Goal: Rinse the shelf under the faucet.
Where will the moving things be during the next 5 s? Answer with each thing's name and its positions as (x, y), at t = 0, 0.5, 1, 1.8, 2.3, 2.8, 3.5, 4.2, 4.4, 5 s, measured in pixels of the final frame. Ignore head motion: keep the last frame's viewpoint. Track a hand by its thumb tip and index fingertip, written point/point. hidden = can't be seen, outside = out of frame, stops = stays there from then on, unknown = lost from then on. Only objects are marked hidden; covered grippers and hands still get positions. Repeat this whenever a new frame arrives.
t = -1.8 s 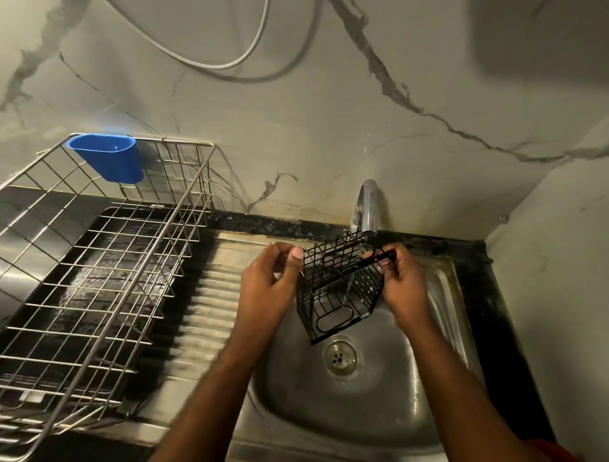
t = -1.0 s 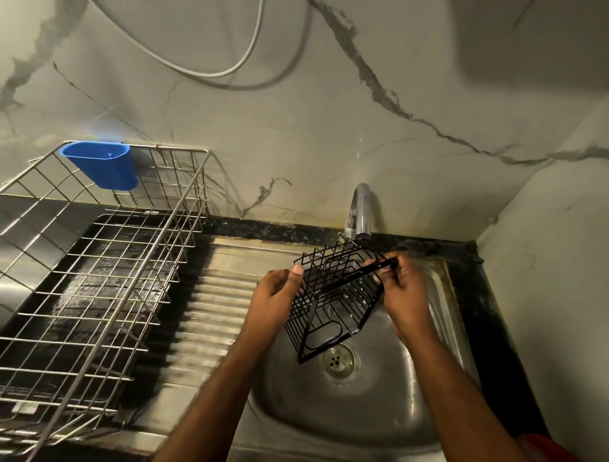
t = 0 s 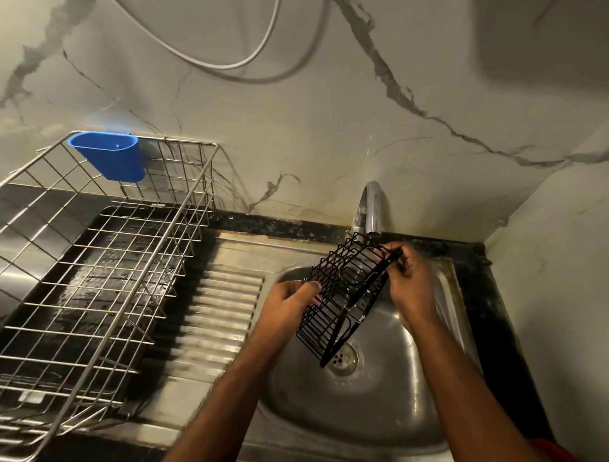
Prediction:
black wire shelf basket: (346, 295) (349, 289) (344, 285) (344, 286) (341, 287) (338, 307) (333, 301) (298, 295) (301, 294) (314, 266)
left hand: (316, 282)/(319, 296) (321, 290)/(326, 302) (321, 286)/(323, 301) (323, 293)/(326, 307) (322, 287)/(325, 304) (303, 278)/(313, 294) (304, 286)/(301, 290) (283, 243)/(305, 245) (272, 239)/(307, 248) (276, 235)/(294, 268)
right hand: (386, 261)/(381, 246) (385, 259)/(379, 241) (381, 255)/(376, 237) (378, 252)/(371, 240) (373, 249)/(371, 235) (367, 265)/(359, 263) (373, 275)/(366, 282) (364, 244)/(350, 247) (359, 243)/(355, 242) (368, 280)/(361, 285)

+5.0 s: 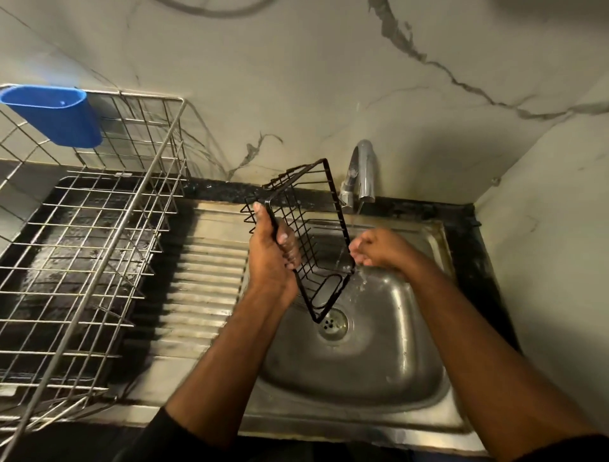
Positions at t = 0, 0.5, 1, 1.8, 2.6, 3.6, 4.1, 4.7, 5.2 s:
black wire shelf basket: (304, 236) (296, 228) (296, 225) (295, 225) (295, 225) (320, 251) (359, 280) (376, 274) (402, 272)
left hand: (260, 203)/(282, 239) (250, 207)/(273, 245) (254, 205)/(276, 242) (256, 209)/(280, 247) (256, 210)/(281, 249) (247, 223)/(274, 254) (286, 218)/(299, 253) (316, 236)/(324, 238) (365, 216)/(374, 217)
right hand: (360, 248)/(353, 253) (351, 206)/(346, 202) (360, 239)/(350, 242) (345, 213)/(343, 214) (354, 206)/(350, 203) (359, 204)/(346, 206) (373, 238)/(371, 239) (411, 248)/(414, 251) (432, 254)/(440, 238)

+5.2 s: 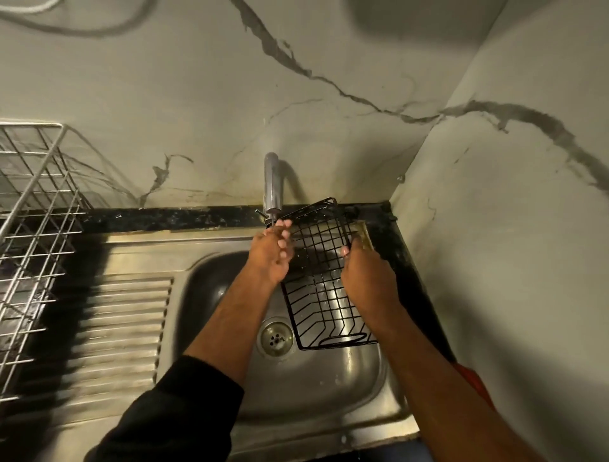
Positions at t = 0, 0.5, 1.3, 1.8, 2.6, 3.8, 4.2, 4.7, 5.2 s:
black wire shelf basket: (324, 276) (322, 285) (317, 272) (315, 274) (296, 277) (300, 275) (298, 279) (280, 280) (295, 282)
left hand: (283, 226)/(291, 226) (284, 232)/(279, 236) (282, 265)/(291, 263) (275, 261)/(288, 260) (257, 267)/(265, 264) (267, 253)/(268, 258) (261, 260)/(266, 264) (242, 269)/(245, 275) (262, 262)/(264, 267)
right hand: (348, 254)/(354, 238) (344, 259)/(349, 250) (342, 250)/(354, 243) (339, 262)/(346, 251) (330, 260)/(329, 250) (317, 249)/(330, 236) (281, 253)/(301, 222) (279, 236)/(278, 235) (294, 239)/(294, 231)

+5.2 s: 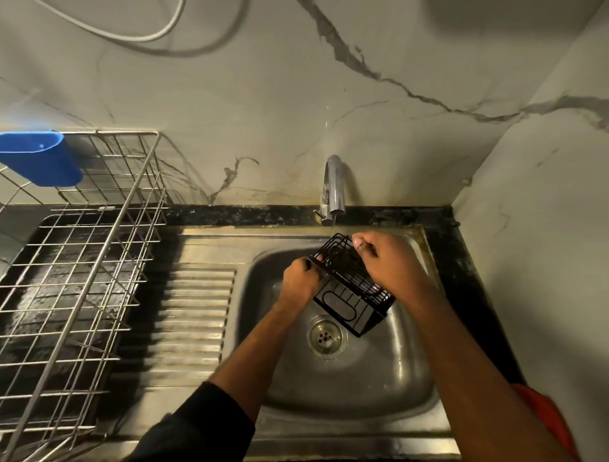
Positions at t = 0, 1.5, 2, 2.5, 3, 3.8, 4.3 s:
black wire shelf basket: (352, 283) (347, 281) (351, 286) (343, 294) (336, 294) (329, 291) (317, 293)
left hand: (320, 261)/(321, 266) (319, 245)/(327, 255) (313, 237)/(327, 240) (297, 234)/(310, 241) (293, 231)/(304, 238) (297, 227)/(305, 236) (277, 235)/(288, 243)
right hand: (355, 240)/(354, 233) (364, 250)/(366, 256) (366, 255)/(368, 248) (351, 256)/(354, 242) (347, 250)/(350, 239) (347, 257)/(351, 245) (332, 261)/(334, 249)

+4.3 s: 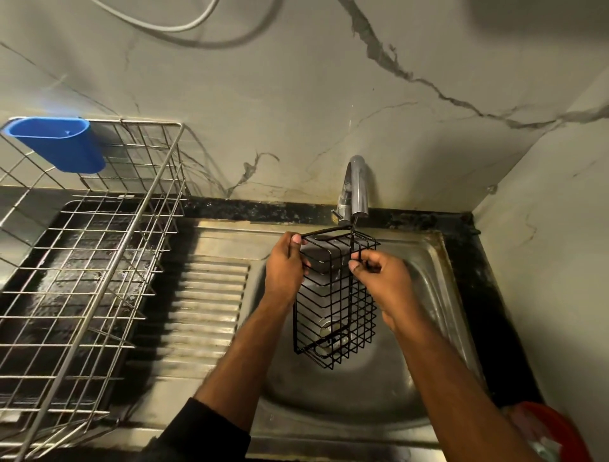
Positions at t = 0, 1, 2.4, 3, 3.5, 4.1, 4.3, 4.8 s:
black wire shelf basket: (334, 295) (348, 282) (354, 278) (361, 284) (351, 286) (328, 289) (319, 295) (341, 286)
left hand: (296, 234)/(307, 242) (315, 257)/(326, 271) (332, 240)/(342, 243) (337, 230)/(348, 243) (325, 243)/(339, 251) (303, 248)/(308, 251) (286, 254)/(297, 254) (300, 249)/(321, 252)
right hand: (351, 263)/(353, 252) (367, 254)/(361, 266) (375, 257)/(372, 259) (382, 252)/(376, 271) (346, 262)/(345, 237) (338, 222)/(329, 231) (347, 223)/(346, 217) (351, 228)/(337, 234)

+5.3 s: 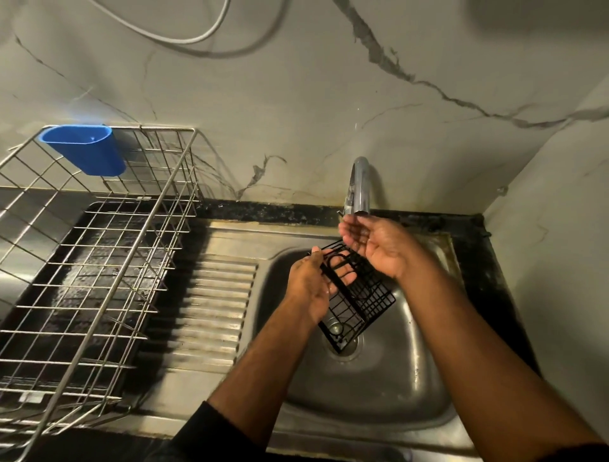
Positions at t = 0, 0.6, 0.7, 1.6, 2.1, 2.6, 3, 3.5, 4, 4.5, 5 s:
black wire shelf basket: (351, 294) (350, 298) (351, 299) (350, 299) (336, 297) (327, 283) (324, 290) (321, 287) (334, 287) (337, 277) (359, 259)
left hand: (316, 249)/(337, 255) (316, 251)/(341, 257) (317, 252)/(341, 258) (323, 254)/(343, 262) (305, 249)/(319, 258) (269, 243)/(285, 255) (254, 260)/(269, 269) (251, 265)/(261, 274) (259, 265)/(271, 274) (262, 241)/(288, 263) (317, 257)/(313, 253)
right hand: (361, 217)/(346, 219) (342, 227)/(332, 237) (338, 251)/(329, 260) (353, 226)/(336, 232) (371, 220)/(359, 232) (356, 236)/(355, 218) (322, 250)/(324, 228) (343, 219)/(335, 222) (385, 233)/(385, 255) (376, 237)/(383, 243) (400, 231)/(404, 234)

